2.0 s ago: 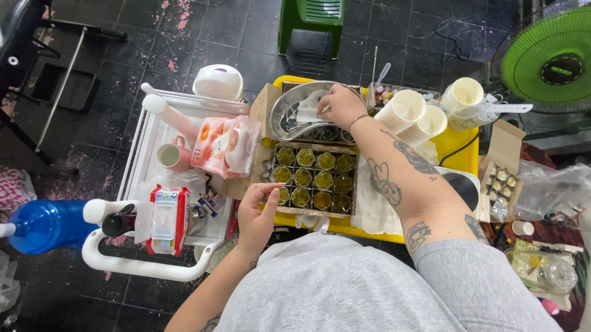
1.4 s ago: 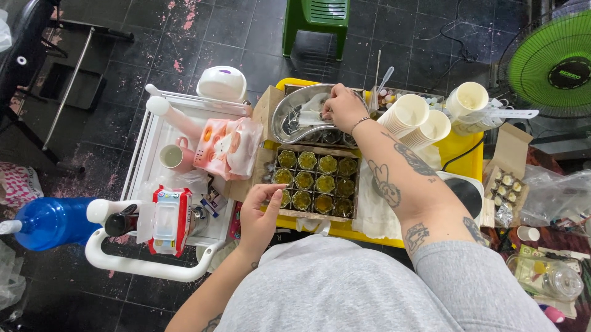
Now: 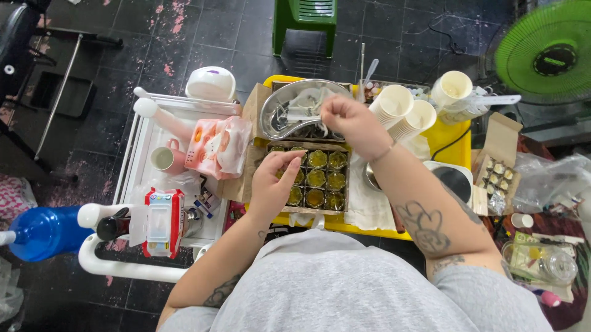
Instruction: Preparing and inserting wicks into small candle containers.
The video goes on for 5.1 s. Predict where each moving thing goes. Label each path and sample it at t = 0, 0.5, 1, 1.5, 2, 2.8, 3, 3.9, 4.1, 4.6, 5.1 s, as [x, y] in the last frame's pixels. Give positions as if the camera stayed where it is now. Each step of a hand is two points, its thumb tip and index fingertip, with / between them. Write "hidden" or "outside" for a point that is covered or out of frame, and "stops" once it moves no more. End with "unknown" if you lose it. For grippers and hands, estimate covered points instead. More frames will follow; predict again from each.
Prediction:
short white candle wick: [322, 107] [355, 169] [363, 181] [368, 179] [384, 175] [392, 190] [383, 190] [357, 192] [359, 196] [364, 191] [360, 198]
short white candle wick: hidden [354, 171] [361, 182] [362, 182] [355, 176] hidden hidden hidden hidden hidden hidden
left hand: [297, 162]/[301, 153] [352, 184]/[351, 172] [358, 185]/[358, 181] [355, 181]/[351, 181] [346, 173]/[343, 174] [305, 113]/[300, 108] [323, 126]/[319, 118] [351, 179]/[347, 183] [353, 182]/[348, 186] [357, 194]/[351, 195] [350, 197]/[349, 197]
right hand: [322, 115]/[324, 122] [361, 162]/[360, 165] [366, 178]/[365, 179] [376, 174]/[372, 175] [398, 168]/[392, 168] [403, 180]/[397, 177] [396, 176]/[389, 170] [359, 213]/[371, 190] [357, 212]/[369, 200] [374, 192]/[376, 184] [371, 196]/[370, 192]

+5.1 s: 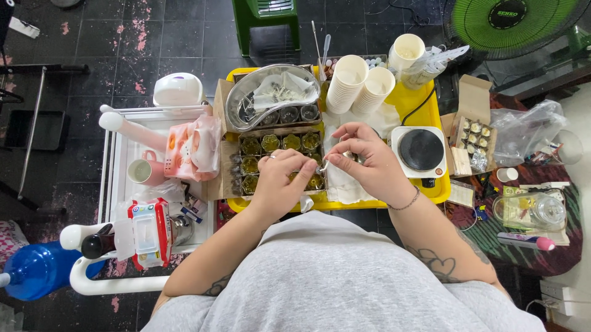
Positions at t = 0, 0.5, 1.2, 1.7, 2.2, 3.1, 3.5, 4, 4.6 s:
short white candle wick: [324, 166] [321, 164] [294, 140] stops
left hand: [314, 166]/[314, 168] [317, 175]/[321, 171] [247, 171]/[258, 165] [247, 174]/[256, 168] [251, 172]/[259, 166] [255, 172]/[261, 165] stops
right hand: [332, 162]/[332, 158] [328, 161]/[331, 155] [297, 137]/[299, 134] [296, 139]/[296, 135] stops

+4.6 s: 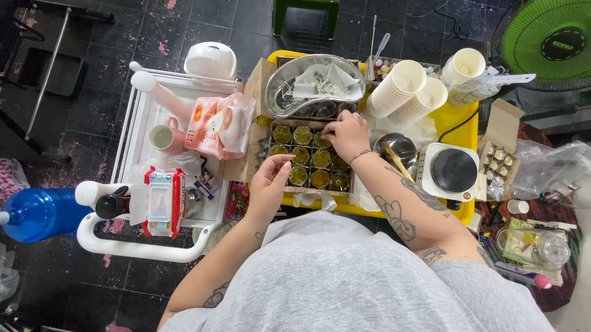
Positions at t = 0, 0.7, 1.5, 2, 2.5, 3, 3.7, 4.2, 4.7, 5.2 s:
short white candle wick: hidden hidden hidden hidden hidden hidden hidden [311, 81] [345, 126] [349, 165]
left hand: [289, 166]/[293, 158] [289, 165]/[292, 158] [305, 150]/[303, 144] [307, 88]/[309, 86] [306, 90]/[307, 89] [307, 91]/[307, 91] [306, 94]/[306, 92] [310, 81]/[305, 80] [331, 129]/[334, 133] [337, 159]/[346, 165]
right hand: [324, 139]/[324, 136] [324, 138]/[324, 134] [352, 144]/[351, 139] [378, 183]/[376, 178] [381, 188]/[378, 183] [373, 190]/[370, 186] [375, 191]/[371, 187] [378, 189]/[375, 185] [373, 151]/[372, 137] [358, 167]/[359, 159]

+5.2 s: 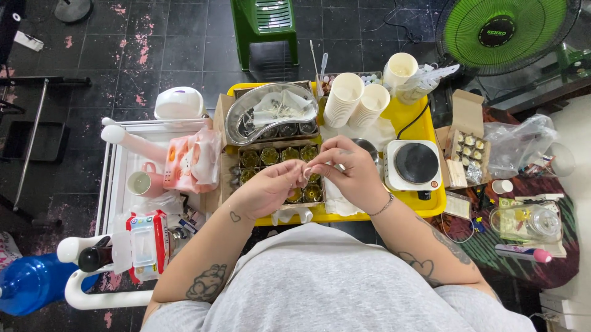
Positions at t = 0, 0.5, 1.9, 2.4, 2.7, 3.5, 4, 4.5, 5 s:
short white candle wick: [307, 172] [318, 173] [297, 176] [291, 173] stops
left hand: [296, 167]/[306, 172] [310, 178]/[316, 178] [249, 167]/[256, 162] [244, 171]/[251, 165] [247, 172]/[252, 165] [247, 173]/[252, 166] [248, 174]/[253, 166] [250, 174]/[255, 167] [274, 120]/[273, 117]
right hand: [314, 171]/[314, 164] [325, 180]/[330, 172] [305, 176]/[310, 173] [294, 175]/[299, 175] [293, 174]/[298, 173] [293, 175]/[296, 172] [292, 173]/[295, 172] [295, 165]/[298, 163] [323, 172]/[325, 167]

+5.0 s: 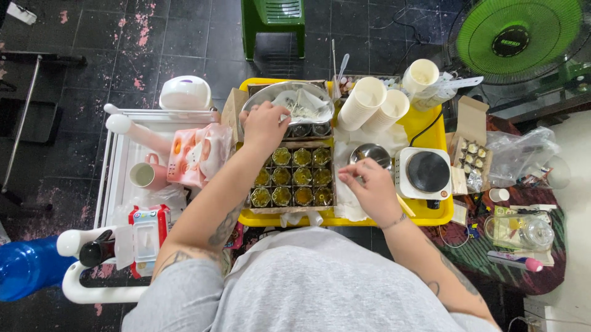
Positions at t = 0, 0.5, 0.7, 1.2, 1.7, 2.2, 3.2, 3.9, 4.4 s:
short white candle wick: hidden hidden hidden hidden hidden [288, 105] [331, 183] [320, 194] [301, 195]
left hand: [287, 120]/[286, 116] [293, 110]/[288, 108] [289, 107]/[286, 104] [287, 111]/[293, 103] [288, 111]/[288, 109] [287, 107]/[284, 106] [320, 196]/[316, 187] [291, 184]/[292, 167] [264, 178]/[263, 166]
right hand: [339, 178]/[341, 173] [358, 184]/[357, 180] [359, 183]/[359, 179] [358, 182]/[359, 179] [360, 181]/[360, 180] [360, 182]/[360, 180] [344, 180]/[340, 166] [332, 198]/[333, 192] [305, 197]/[310, 197]

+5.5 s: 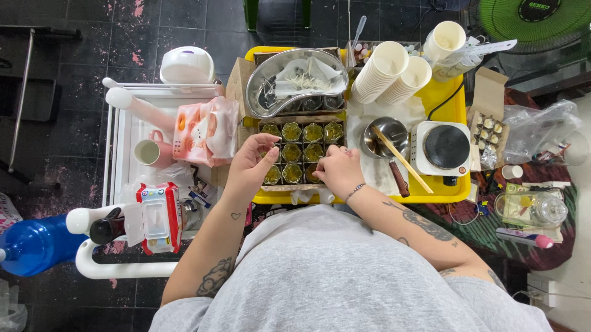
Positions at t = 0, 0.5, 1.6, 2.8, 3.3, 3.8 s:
left hand: [277, 152]/[276, 141] [277, 155]/[277, 143] [282, 128]/[280, 117] [303, 89]/[302, 79] [305, 90]/[305, 85] [305, 78]/[302, 78]
right hand: [315, 175]/[319, 175] [315, 176]/[320, 174] [338, 161]/[344, 158] [364, 169]/[366, 168] stops

